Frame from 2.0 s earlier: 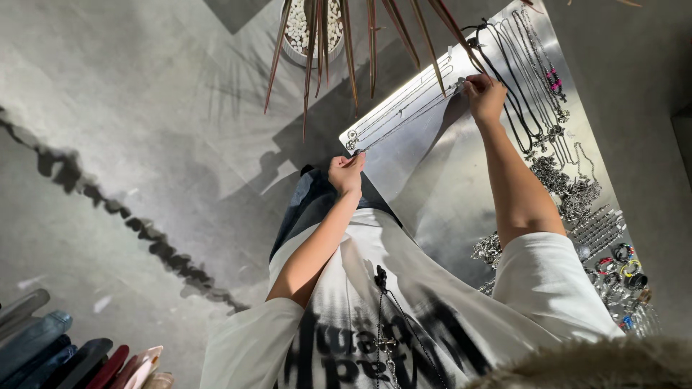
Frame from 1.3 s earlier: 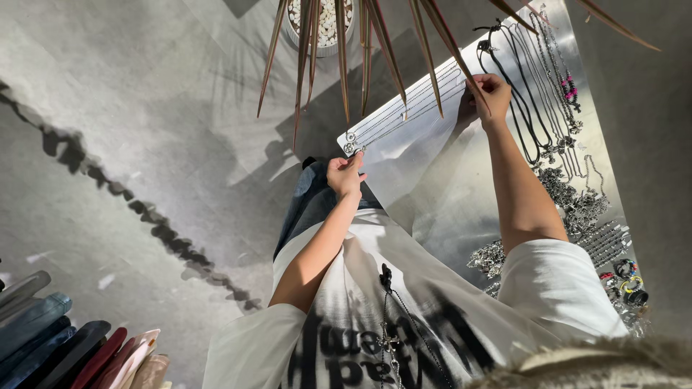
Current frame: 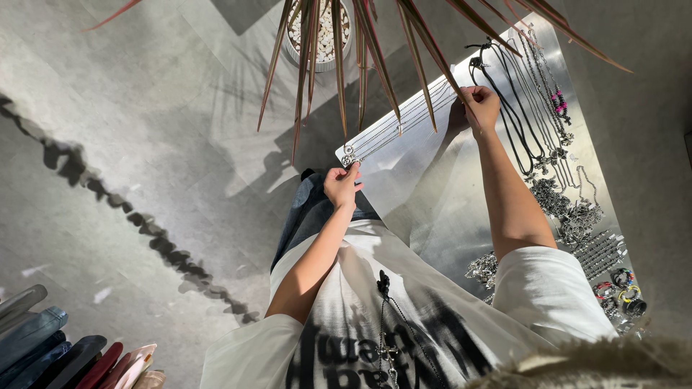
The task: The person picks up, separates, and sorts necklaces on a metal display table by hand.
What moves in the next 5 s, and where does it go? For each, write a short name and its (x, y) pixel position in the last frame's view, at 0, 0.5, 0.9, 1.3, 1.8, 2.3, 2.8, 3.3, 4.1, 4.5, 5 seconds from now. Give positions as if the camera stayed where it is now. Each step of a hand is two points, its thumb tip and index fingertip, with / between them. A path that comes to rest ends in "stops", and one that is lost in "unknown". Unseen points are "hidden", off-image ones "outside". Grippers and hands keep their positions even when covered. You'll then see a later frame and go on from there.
silver chain necklace with round pendant: (402, 131) (402, 131) (401, 132) (399, 133) (399, 132) (397, 132) (398, 130) (449, 26) stops
left hand: (356, 165)/(348, 172) (355, 165)/(348, 172) (354, 166)/(346, 173) (345, 163)/(342, 174) (344, 163)/(342, 173) (343, 163)/(341, 174) (342, 160)/(339, 171) (324, 170)/(323, 177) (370, 166)/(362, 170) (391, 183)/(379, 182) (550, 156)/(525, 154)
right hand: (463, 88)/(464, 94) (461, 89)/(463, 94) (463, 85)/(464, 94) (447, 83)/(451, 86) (453, 85)/(454, 89) (451, 86)/(452, 88) (453, 79)/(453, 81) (464, 117)/(459, 120) (575, 215)/(577, 209) (625, 192)/(627, 187) (566, 171)/(569, 171)

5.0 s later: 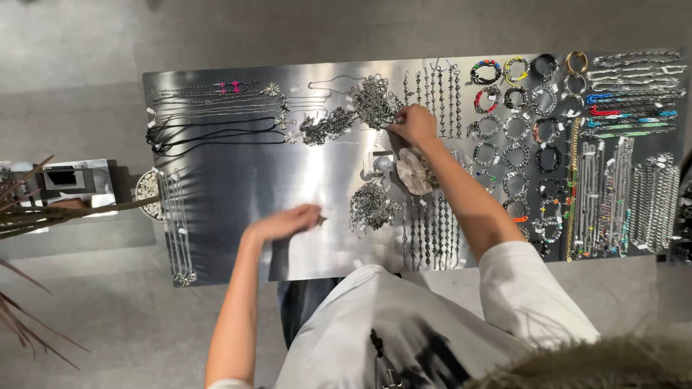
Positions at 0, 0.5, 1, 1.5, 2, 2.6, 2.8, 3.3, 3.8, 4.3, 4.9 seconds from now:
silver chain necklace with elongated pendant: hidden hidden hidden hidden hidden (423, 108) (425, 94) (435, 73) (450, 72) (392, 142) (321, 248)
dark silver chain necklace with cross pendant: hidden hidden hidden hidden hidden hidden hidden (436, 75) (452, 74) (400, 136) hidden
left hand: (314, 214)/(316, 210) (372, 117)/(373, 104) (376, 108)/(375, 106) (360, 124)/(363, 116) (349, 215)/(292, 196) (349, 214)/(292, 191) (349, 213)/(291, 191) (345, 207)/(287, 187) (342, 207)/(284, 187) (351, 194)/(328, 163) (302, 278)/(293, 287)
right hand: (391, 129)/(398, 119) (397, 116)/(399, 109) (400, 121)/(396, 113) (394, 123)/(395, 112) (424, 104)/(418, 95) (434, 105)/(438, 100) (440, 84)/(440, 80) (475, 58)/(477, 52) (522, 36)/(531, 38) (462, 110)/(474, 119) (495, 177)/(500, 182)

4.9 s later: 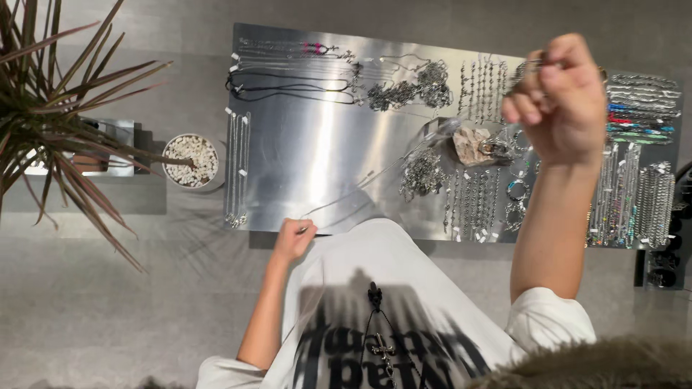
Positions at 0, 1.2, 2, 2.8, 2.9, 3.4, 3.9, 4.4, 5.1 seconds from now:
silver chain necklace with elongated pendant: (337, 199) (297, 211) (289, 234) (295, 153) (294, 150) (284, 145) (271, 146) (268, 143) (265, 142)
dark silver chain necklace with cross pendant: hidden (361, 170) hidden (351, 184) stops
left hand: (315, 225)/(304, 234) (304, 222)/(301, 221) (253, 269)/(255, 273) (273, 216)/(279, 210) (279, 213)/(284, 208) (271, 209)/(277, 207) (254, 209)/(258, 207) (256, 212)/(258, 206) (260, 211)/(262, 210)
right hand: (546, 69)/(548, 76) (363, 207)/(366, 190) (327, 190)/(325, 193) (310, 64)/(321, 74) (297, 71)/(305, 79) (284, 66)/(289, 68) (267, 79)/(263, 67) (264, 76)/(264, 71) (257, 74)/(260, 68)

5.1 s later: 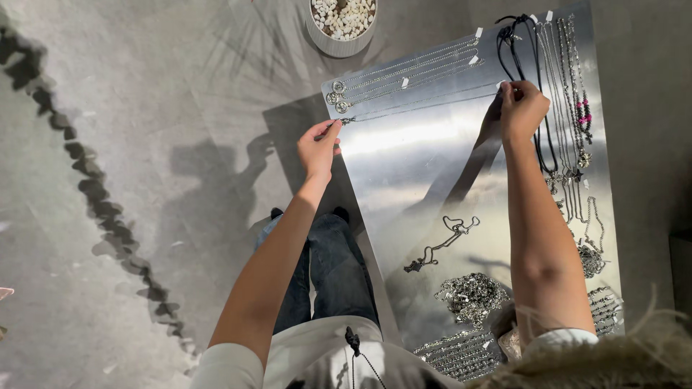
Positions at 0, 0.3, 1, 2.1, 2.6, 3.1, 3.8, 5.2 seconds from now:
silver chain necklace with elongated pendant: (419, 105) (423, 102) (441, 82) (415, 95) (409, 97) (408, 99) (508, 43) (508, 43)
dark silver chain necklace with cross pendant: (443, 241) (443, 241) (443, 241) (443, 241) (443, 241) (443, 241) (469, 226) (624, 229)
left hand: (339, 123)/(335, 121) (341, 124)/(334, 122) (344, 130)/(341, 126) (340, 137)/(336, 134) (339, 140)/(338, 135) (340, 142)/(337, 134) (247, 281)/(248, 274) (433, 175)/(443, 176)
right hand: (504, 83)/(511, 86) (506, 85)/(510, 87) (515, 81)/(514, 86) (515, 85)/(517, 85) (516, 85)/(519, 85) (520, 84)/(520, 85) (494, 182)/(498, 178) outside

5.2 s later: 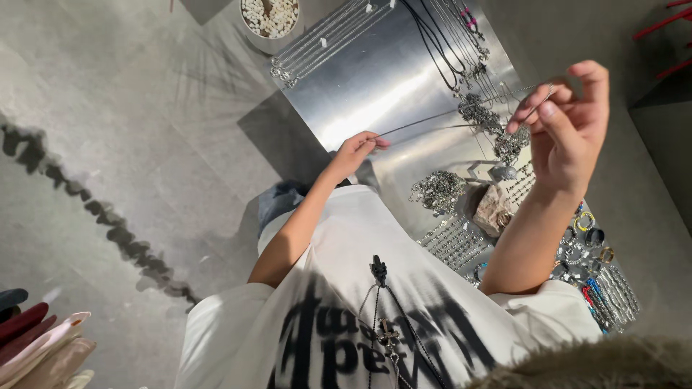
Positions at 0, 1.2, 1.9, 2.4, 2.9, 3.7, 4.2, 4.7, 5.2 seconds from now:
silver chain necklace with elongated pendant: (335, 46) (335, 46) (335, 46) (335, 46) (335, 46) (335, 46) (354, 78) (361, 88) (364, 95)
dark silver chain necklace with cross pendant: (443, 119) (395, 104) (379, 107) (377, 109) (375, 106) (376, 109) (372, 112) (372, 112) (374, 106)
left hand: (375, 141)/(383, 140) (325, 144)/(323, 131) (319, 141)/(313, 140) (324, 150)/(313, 149) (320, 145)/(306, 148) (322, 144)/(312, 146) (311, 139)/(308, 143) (310, 139)/(308, 143) (317, 145)/(310, 149)
right hand: (547, 102)/(570, 78) (498, 58)/(491, 58) (443, 83)/(444, 82) (432, 66)/(435, 68) (431, 63)/(434, 66) (427, 58)/(429, 59) (426, 55)/(429, 62) (427, 55)/(430, 60) (436, 65)/(438, 66)

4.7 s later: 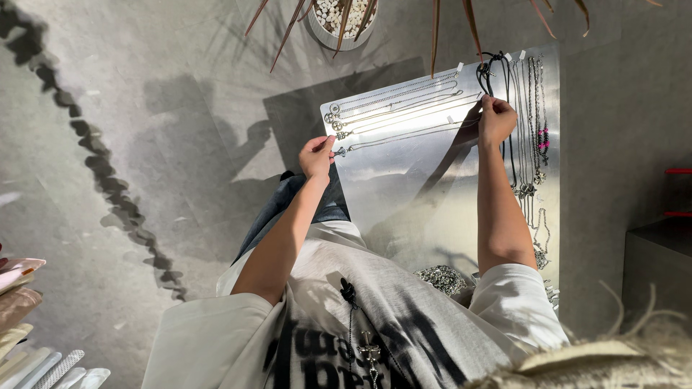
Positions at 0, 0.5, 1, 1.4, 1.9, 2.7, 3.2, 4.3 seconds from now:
right hand: (486, 96)/(486, 102) (490, 110)/(492, 111) (471, 114)/(477, 112) (467, 117)/(468, 121) (492, 107)/(496, 112) (479, 116)/(482, 117) stops

